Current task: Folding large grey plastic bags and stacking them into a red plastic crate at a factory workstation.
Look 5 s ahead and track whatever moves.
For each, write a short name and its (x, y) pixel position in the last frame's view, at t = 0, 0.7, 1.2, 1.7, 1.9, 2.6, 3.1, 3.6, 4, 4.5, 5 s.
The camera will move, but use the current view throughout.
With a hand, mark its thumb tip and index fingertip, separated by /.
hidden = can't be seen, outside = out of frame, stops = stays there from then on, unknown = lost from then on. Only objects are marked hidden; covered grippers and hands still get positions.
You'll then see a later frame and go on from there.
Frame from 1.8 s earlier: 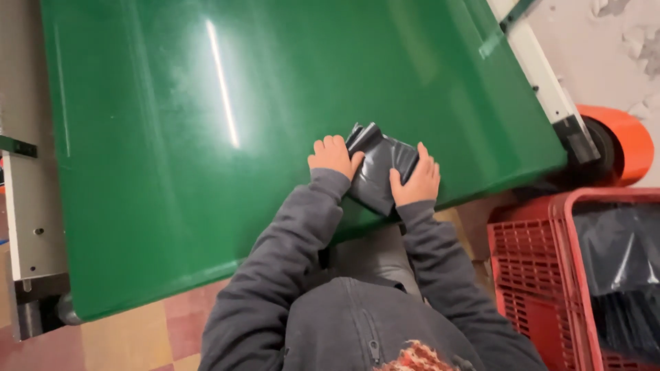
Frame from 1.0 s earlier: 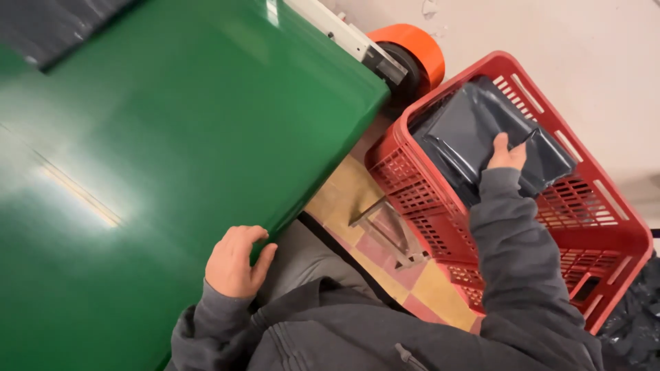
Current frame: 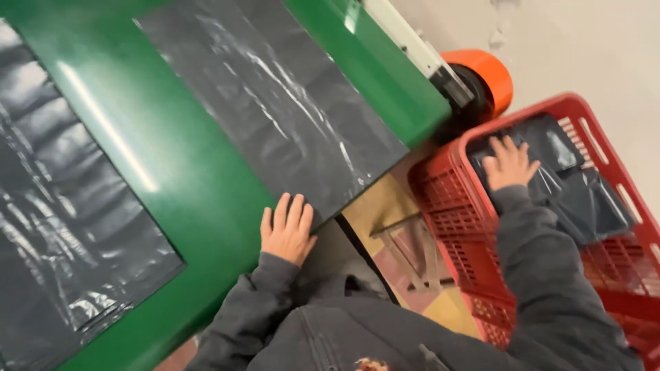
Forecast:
grey plastic bag: (273, 103) (259, 190) (265, 148) (261, 150) (260, 151) (264, 186) (281, 182) (296, 159) (284, 162) (288, 158) (288, 158)
grey plastic bag: (67, 211) (67, 211) (67, 211) (67, 211) (67, 211) (67, 211) (67, 211) (67, 211) (67, 211) (33, 203) (89, 232)
left hand: (311, 235)/(306, 204) (255, 277)/(254, 264) (206, 162)/(203, 167) (214, 156)/(199, 156) (236, 148)/(239, 146) (216, 213)/(195, 197) (270, 227)/(276, 221) (266, 162)/(257, 167) (246, 193)/(225, 183) (190, 276)/(142, 261) (170, 321)/(148, 310)
right hand: (488, 158)/(498, 138) (392, 209)/(377, 200) (274, 80)/(278, 72) (271, 95)/(270, 75) (272, 96)/(269, 79) (325, 179)/(314, 175) (297, 230)/(280, 221) (326, 164)/(330, 152) (269, 183)/(256, 165) (181, 233)/(165, 216) (214, 266)/(196, 268)

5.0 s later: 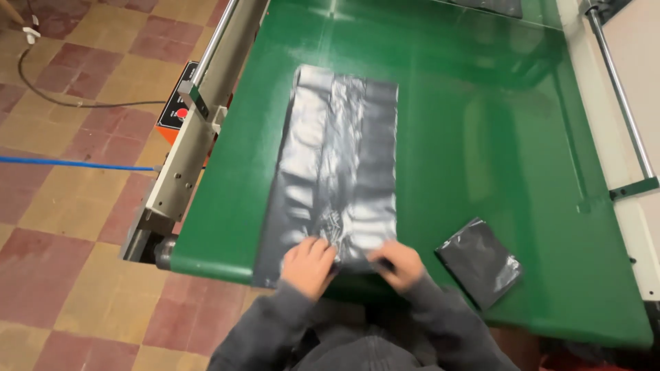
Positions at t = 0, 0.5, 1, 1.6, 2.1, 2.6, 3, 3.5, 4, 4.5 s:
grey plastic bag: (478, 262) (478, 262) (478, 262) (478, 262) (478, 262) (478, 262) (478, 262) (478, 262) (514, 257) (644, 362)
grey plastic bag: (335, 175) (376, 202) (373, 188) (364, 202) (376, 201) (404, 225) (406, 231) (479, 241) (505, 248) (634, 349)
left hand: (332, 273)/(334, 254) (326, 175)/(321, 166) (338, 141)/(325, 127) (290, 160)/(326, 169) (328, 233)/(328, 216) (376, 209)/(377, 224) (384, 218)/(370, 205) (444, 226)/(435, 215) (480, 229)/(463, 210) (593, 331)/(625, 314)
right hand: (381, 266)/(374, 257) (445, 193)/(449, 187) (401, 154)/(411, 133) (420, 213)/(415, 205) (397, 238)/(391, 216) (396, 273)/(387, 262) (411, 252)/(402, 241) (473, 259)/(506, 239) (499, 260)/(542, 251) outside/(656, 364)

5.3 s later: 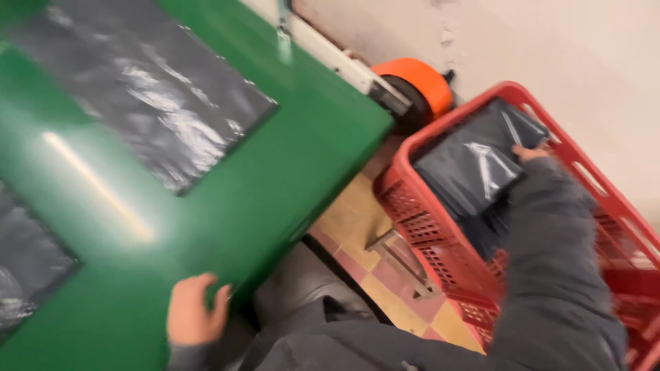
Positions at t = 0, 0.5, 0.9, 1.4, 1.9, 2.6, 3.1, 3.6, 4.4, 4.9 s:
grey plastic bag: (519, 124) (492, 158) (492, 158) (492, 158) hidden hidden hidden hidden hidden hidden
grey plastic bag: (144, 88) (144, 88) (204, 143) (184, 220) (228, 213) (228, 200) (215, 239) (207, 251) (244, 218) (232, 227)
left hand: (227, 286)/(213, 274) (278, 267)/(255, 232) (281, 261)/(249, 232) (217, 317)/(212, 306) (149, 217)/(144, 220) (185, 218)/(174, 209) (144, 259)/(172, 239) (226, 302)/(222, 299) (216, 221)/(209, 228) (212, 248)/(199, 245)
right hand: (516, 146)/(538, 150) (341, 171)/(344, 147) (319, 157)/(335, 136) (338, 201)/(318, 190) (251, 144)/(258, 132) (228, 142)/(227, 126) (290, 214)/(279, 213) (245, 289)/(214, 273) (288, 201)/(280, 188) (232, 244)/(211, 224)

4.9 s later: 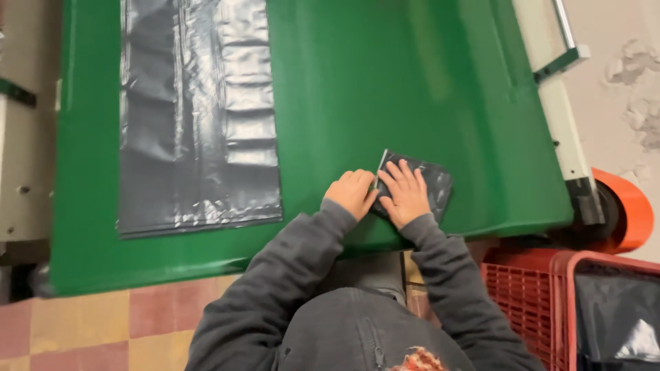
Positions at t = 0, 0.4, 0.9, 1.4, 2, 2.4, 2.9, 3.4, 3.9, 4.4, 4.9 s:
grey plastic bag: (415, 190) (388, 186) (388, 186) (388, 186) (388, 186) (388, 186) (388, 186) (388, 186) (388, 186) (388, 186) (417, 224)
grey plastic bag: (199, 108) (199, 108) (205, 106) (280, 172) (289, 148) (283, 165) (281, 179) (305, 201) (316, 197) (382, 212) (406, 214)
left hand: (373, 190)/(367, 180) (269, 235)/(241, 197) (251, 219)/(245, 206) (194, 212)/(189, 200) (222, 97)/(203, 86) (189, 121)/(235, 129) (229, 219)/(216, 193) (279, 202)/(282, 214) (293, 185)/(272, 177) (350, 196)/(346, 188) (399, 193)/(385, 180)
right hand: (381, 199)/(382, 172) (315, 224)/(308, 191) (269, 216)/(255, 192) (358, 185)/(358, 171) (315, 90)/(322, 68) (316, 132)/(312, 126) (328, 205)/(318, 195) (306, 249)/(288, 242) (323, 227)/(318, 219) (390, 226)/(424, 197) (432, 215)/(476, 197)

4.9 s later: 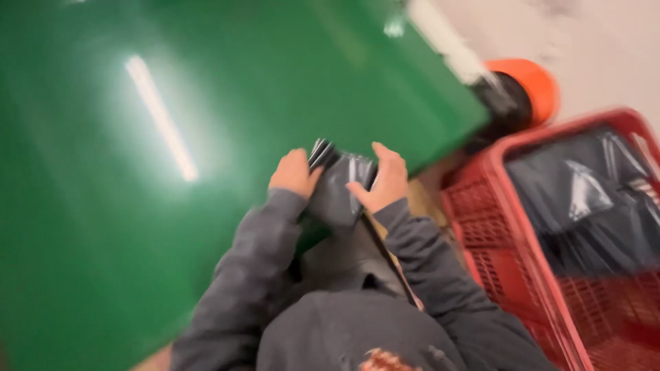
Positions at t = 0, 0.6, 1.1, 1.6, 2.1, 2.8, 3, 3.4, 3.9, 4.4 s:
grey plastic bag: (342, 191) (623, 154) (634, 147) (628, 146) hidden hidden hidden hidden hidden hidden
grey plastic bag: (338, 183) (651, 140) (642, 138) (627, 148) (627, 148) (627, 148) hidden hidden hidden hidden
grey plastic bag: hidden (388, 15) (388, 15) (388, 15) (309, 81) (274, 107) (234, 150) (288, 129) (292, 121) (286, 126)
left hand: (324, 167)/(306, 161) (442, 297)/(450, 250) unknown
right hand: (356, 175)/(386, 140) outside outside outside (403, 123)/(430, 97) (439, 130)/(437, 124) (432, 187)/(413, 164) (352, 81)/(368, 80) (341, 78)/(348, 52) (344, 91)/(344, 77)

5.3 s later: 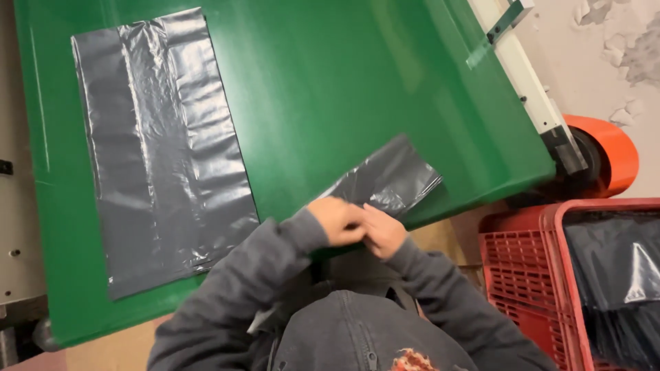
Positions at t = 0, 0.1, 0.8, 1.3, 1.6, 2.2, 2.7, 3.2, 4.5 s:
grey plastic bag: (379, 185) (383, 189) (395, 168) (385, 180) stops
grey plastic bag: (163, 149) (163, 149) (163, 149) (163, 149) (157, 153) (231, 199) (248, 160) (253, 154) (272, 200)
left hand: (359, 228)/(358, 225) (371, 185)/(369, 192) (367, 166)/(362, 159) (277, 252)/(244, 215) (259, 244)/(233, 219) (204, 320)/(201, 307) (159, 134)/(147, 132) (184, 125)/(159, 118) (257, 224)/(260, 223)
right hand: (367, 237)/(355, 217) (389, 230)/(380, 221) (368, 189)/(369, 168) (323, 217)/(319, 185) (263, 223)/(242, 195) (333, 257)/(327, 252) (273, 98)/(275, 87) (260, 96)/(258, 80) (279, 244)/(269, 236)

